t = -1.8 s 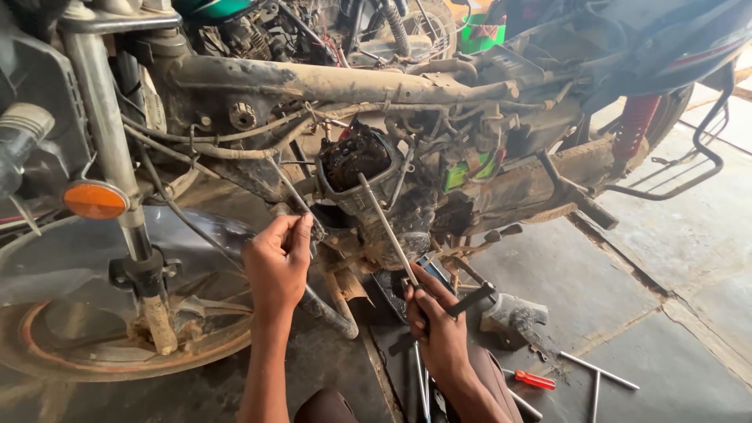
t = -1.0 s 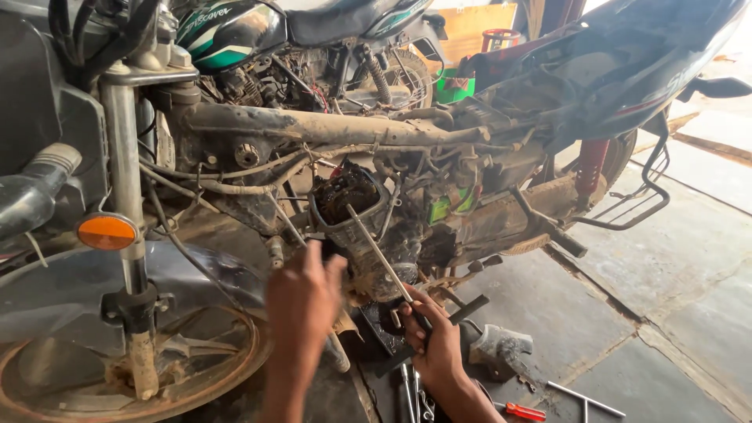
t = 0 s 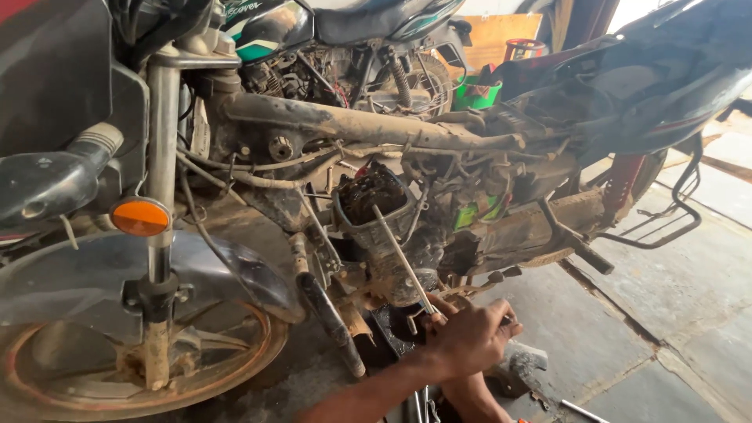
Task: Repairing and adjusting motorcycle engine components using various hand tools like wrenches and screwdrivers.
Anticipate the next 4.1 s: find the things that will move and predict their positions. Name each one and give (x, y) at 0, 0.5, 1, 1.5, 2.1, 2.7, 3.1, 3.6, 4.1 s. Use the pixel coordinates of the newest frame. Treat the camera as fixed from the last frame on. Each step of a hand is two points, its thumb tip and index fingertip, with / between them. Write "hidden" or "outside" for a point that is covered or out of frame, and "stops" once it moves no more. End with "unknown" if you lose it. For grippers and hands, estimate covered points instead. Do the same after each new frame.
left hand: (518, 328)/(505, 323) (501, 344)/(492, 346) (510, 316)/(496, 321) (522, 328)/(506, 336) (521, 311)/(504, 316) (523, 316)/(514, 319) (514, 309)/(505, 316) (530, 311)/(513, 337) (520, 303)/(501, 325)
right hand: (446, 318)/(436, 297) (441, 319)/(436, 297) (428, 327)/(426, 297) (447, 316)/(435, 296) (439, 359)/(436, 312) (454, 322)/(445, 301) (440, 362)/(435, 313) unknown

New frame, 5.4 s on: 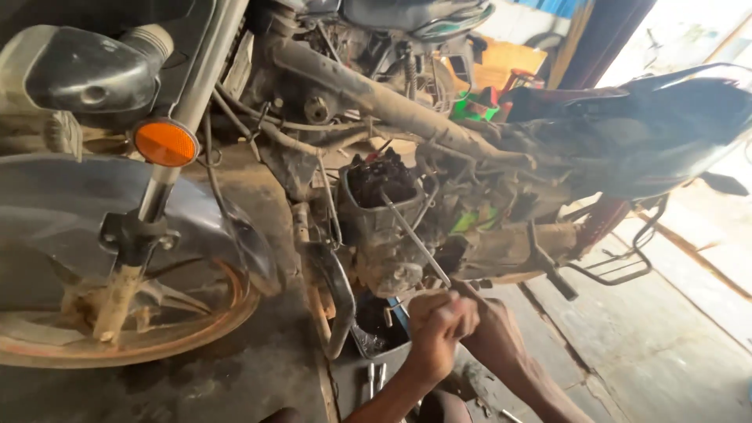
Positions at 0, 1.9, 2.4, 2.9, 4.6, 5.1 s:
T-handle socket wrench with black handle: (432, 263) hidden hidden hidden outside outside
left hand: (457, 302)/(441, 333) (365, 187)/(378, 163) (372, 184)/(386, 161) (371, 185)/(386, 161) unknown

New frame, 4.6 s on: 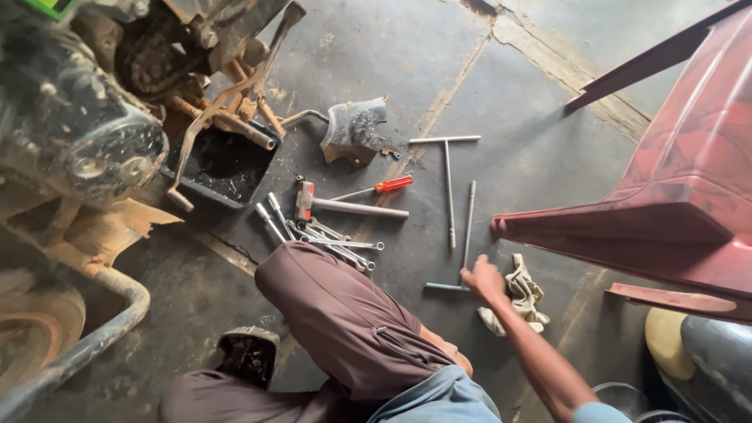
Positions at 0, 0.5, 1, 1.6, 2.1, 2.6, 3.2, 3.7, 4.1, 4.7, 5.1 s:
T-handle socket wrench with black handle: (466, 244) (452, 243) (225, 227) (206, 235) (208, 217) (239, 176) (233, 181) (175, 214) (218, 229) (194, 203) (214, 191)
right hand: (464, 271)/(481, 265) (482, 249)/(455, 249) (272, 256)/(252, 228) (255, 265)/(234, 240) (265, 246)/(239, 228) (302, 192)/(295, 203) (293, 213)/(251, 218) (276, 240)/(251, 208) (265, 267)/(254, 257) (284, 291)/(253, 231) (291, 225)/(283, 209)

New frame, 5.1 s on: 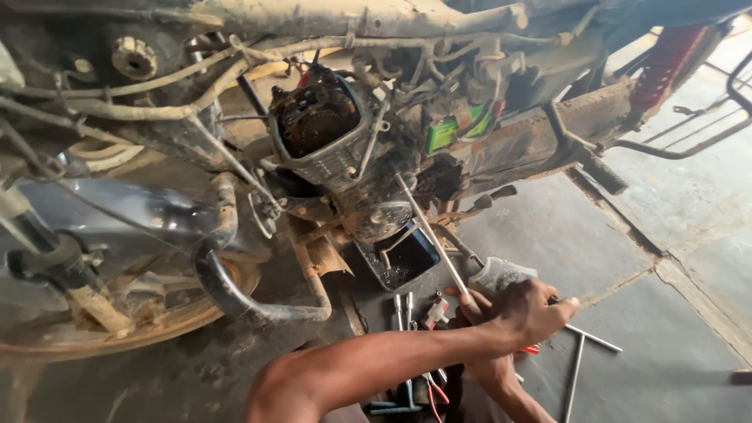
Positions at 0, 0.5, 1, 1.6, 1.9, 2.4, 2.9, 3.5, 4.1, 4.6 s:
T-handle socket wrench with black handle: (444, 256) (416, 302) (390, 278) (416, 276) (423, 279) (394, 322) (391, 317) (394, 300) (384, 318) (389, 321)
left hand: (565, 305)/(540, 323) (420, 300)/(424, 279) (428, 305)/(402, 272) (533, 363)/(515, 344) (509, 360)/(476, 372) (394, 326)/(402, 301) (389, 317)/(374, 286) (389, 388)/(388, 409) (355, 274)/(361, 258) (365, 268)/(355, 241)
right hand: (468, 310)/(462, 297) (442, 351)/(451, 336) (434, 336)/(428, 347) (445, 322)/(431, 315) (504, 330)/(468, 325) (409, 373)/(412, 358) (411, 350)/(401, 351) (424, 357)/(422, 323) (395, 353)/(386, 345) (399, 357)/(389, 350)

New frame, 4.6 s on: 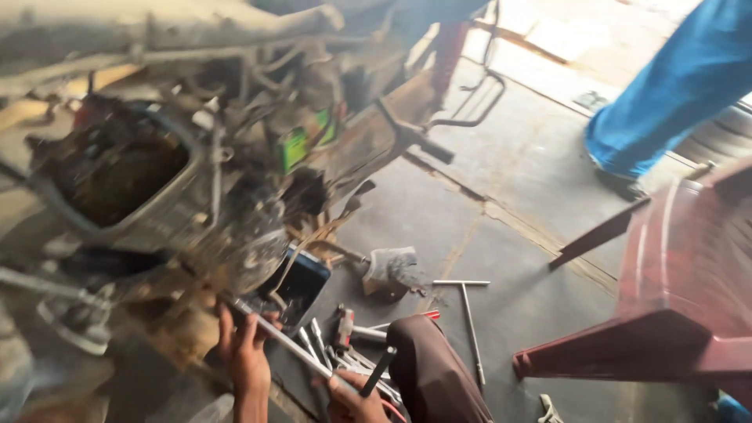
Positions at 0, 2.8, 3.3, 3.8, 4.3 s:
T-handle socket wrench with black handle: (305, 356) hidden (296, 341) (299, 355) (314, 354)

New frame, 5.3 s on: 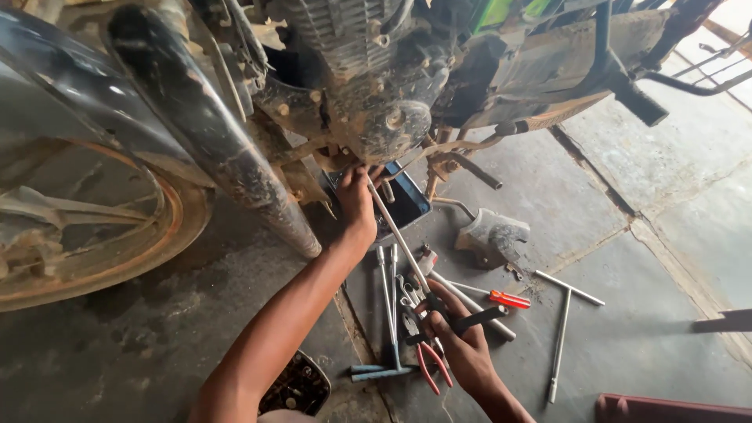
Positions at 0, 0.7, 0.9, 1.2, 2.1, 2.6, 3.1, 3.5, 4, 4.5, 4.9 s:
T-handle socket wrench with black handle: (410, 260) (409, 250) (405, 249) (419, 245) (444, 251) (431, 256) (428, 250) (437, 265) (473, 250) (485, 245) (494, 246)
left hand: (363, 168)/(368, 159) (366, 162)/(365, 160) (368, 170)/(371, 163) (535, 300)/(524, 272) (453, 253)/(461, 260) (441, 229)/(446, 237) (435, 215)/(434, 220) (426, 224)/(423, 225) (468, 225)/(468, 223) (470, 209)/(470, 210) (474, 209)/(472, 209)
right hand: (433, 317)/(430, 283) (432, 291)/(420, 269) (421, 292)/(414, 269) (442, 287)/(434, 267) (495, 307)/(510, 284) (535, 328)/(539, 310) unknown

